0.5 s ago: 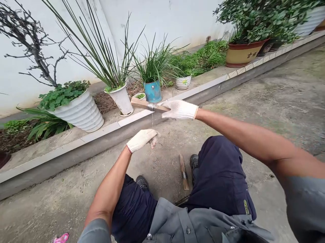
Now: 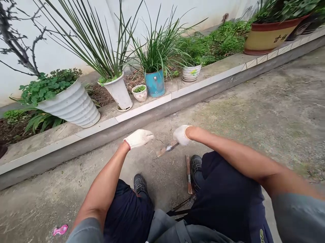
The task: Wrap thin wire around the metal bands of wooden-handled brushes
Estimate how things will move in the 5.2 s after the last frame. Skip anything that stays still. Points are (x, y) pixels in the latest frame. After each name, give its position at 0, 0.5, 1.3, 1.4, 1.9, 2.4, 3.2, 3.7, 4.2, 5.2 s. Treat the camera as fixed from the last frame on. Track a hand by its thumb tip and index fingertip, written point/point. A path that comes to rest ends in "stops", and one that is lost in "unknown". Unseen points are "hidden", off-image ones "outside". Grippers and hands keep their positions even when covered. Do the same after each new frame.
wooden brush with wire-wrapped band: (169, 148) (164, 122) (164, 126) (167, 136) (164, 112) (166, 145) (162, 128) (172, 148) (165, 120) (172, 154)
thin metal wire: (159, 140) (162, 131) (162, 134) (162, 133) (162, 127) (160, 140) (161, 141) (161, 142) (166, 135) (163, 147)
left hand: (154, 137)/(149, 142) (162, 138)/(162, 144) (159, 141)/(160, 146) (156, 140)/(157, 145) (165, 141)/(166, 147) (158, 138)/(156, 143) (167, 143)/(166, 150) (157, 140)/(156, 146) (168, 148)/(169, 154) (157, 141)/(157, 146)
right hand: (184, 145)/(183, 143) (176, 129)/(176, 126) (177, 127)/(177, 127) (182, 134)/(180, 134) (170, 120)/(174, 119) (176, 146)/(177, 144) (170, 138)/(174, 134) (188, 144)/(185, 143) (178, 123)/(178, 121) (181, 147)/(183, 144)

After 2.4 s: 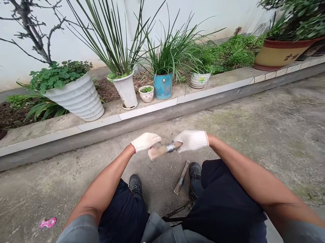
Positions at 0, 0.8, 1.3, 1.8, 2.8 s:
wooden brush with wire-wrapped band: (169, 148) (168, 130) (174, 151) (170, 122) (175, 158)
thin metal wire: (164, 142) (164, 143) (165, 144) (171, 138) (166, 149)
left hand: (162, 139)/(159, 145) (171, 145)/(169, 152) (161, 141)/(159, 147) (171, 151)/(171, 158) (162, 142)/(160, 148)
right hand: (179, 150)/(181, 148) (175, 141)/(179, 138) (191, 149)/(189, 149) (184, 127)/(184, 125) (185, 152)/(187, 149)

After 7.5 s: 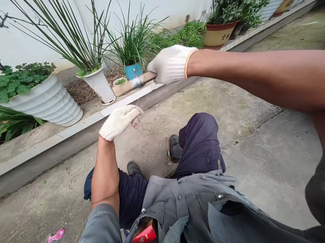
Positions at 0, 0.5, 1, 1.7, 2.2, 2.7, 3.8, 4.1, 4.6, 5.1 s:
wooden brush with wire-wrapped band: (136, 82) (141, 100) hidden hidden (139, 90) (130, 103) (154, 123) (140, 116) (154, 129) (150, 111)
thin metal wire: (138, 99) (145, 110) (151, 119) (149, 117) (138, 106) (134, 112) (146, 121) (146, 121) (147, 124) (148, 119)
left hand: (139, 110)/(143, 116) (141, 111)/(145, 118) (140, 112)/(143, 116) (142, 115)/(143, 119) (138, 116)/(141, 121) (138, 117)/(139, 123) (140, 122)/(140, 127) (146, 122)/(146, 129) (141, 122)/(140, 129) (146, 126)/(148, 131)
right hand: (160, 82)/(160, 79) (156, 97)/(157, 93) unknown

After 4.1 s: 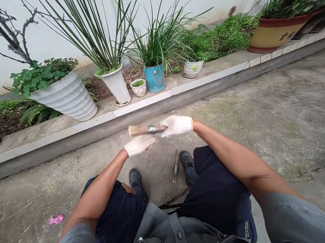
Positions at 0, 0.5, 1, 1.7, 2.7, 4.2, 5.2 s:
wooden brush with wire-wrapped band: (151, 129) (165, 148) (164, 123) (165, 126) (167, 134) (174, 139) hidden
thin metal wire: (156, 137) (157, 140) (160, 134) (161, 137) hidden hidden (163, 167)
left hand: (157, 139)/(155, 145) (150, 137)/(148, 143) (156, 143)/(157, 147) (157, 144)/(157, 149) (159, 148)/(160, 152) (156, 154)/(157, 158) (156, 158)/(156, 160)
right hand: (164, 136)/(166, 133) (180, 143)/(179, 141) (176, 125)/(176, 122) (177, 127)/(176, 125) (181, 139)/(181, 135) (192, 143)/(192, 142) unknown

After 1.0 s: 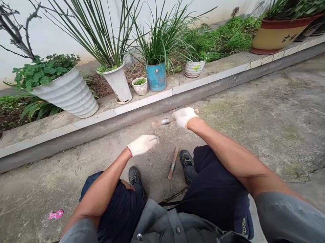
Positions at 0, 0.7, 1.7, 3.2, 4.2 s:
wooden brush with wire-wrapped band: (165, 122) (166, 124) (167, 132) (175, 137) hidden
thin metal wire: (160, 132) (161, 134) hidden hidden (163, 164)
left hand: (156, 140)/(157, 145) (157, 141)/(157, 147) (160, 145)/(160, 150) (157, 151)/(158, 155) (157, 155)/(156, 157)
right hand: (177, 123)/(177, 121) (177, 126)/(177, 123) (181, 137)/(181, 134) (193, 141)/(192, 140) unknown

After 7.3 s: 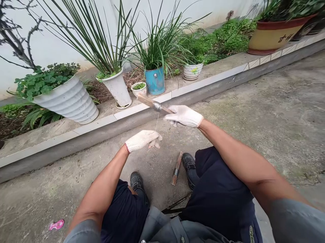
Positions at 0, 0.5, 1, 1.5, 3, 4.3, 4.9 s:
wooden brush with wire-wrapped band: (156, 106) (164, 151) (172, 144) (151, 114) (154, 112) (143, 124) (157, 129)
thin metal wire: (157, 121) (157, 140) (160, 145) (152, 131) (152, 133) (150, 138) (150, 130)
left hand: (160, 134)/(161, 142) (153, 135)/(151, 139) (155, 140)/(152, 146) (155, 145)/(151, 153) (153, 148)/(153, 155) (147, 135)/(145, 140) (148, 134)/(147, 138)
right hand: (164, 119)/(166, 119) (181, 153)/(180, 149) (187, 145)/(186, 142) (164, 124)/(167, 123) (170, 120)/(171, 116) (158, 131)/(159, 128) (173, 129)/(170, 130)

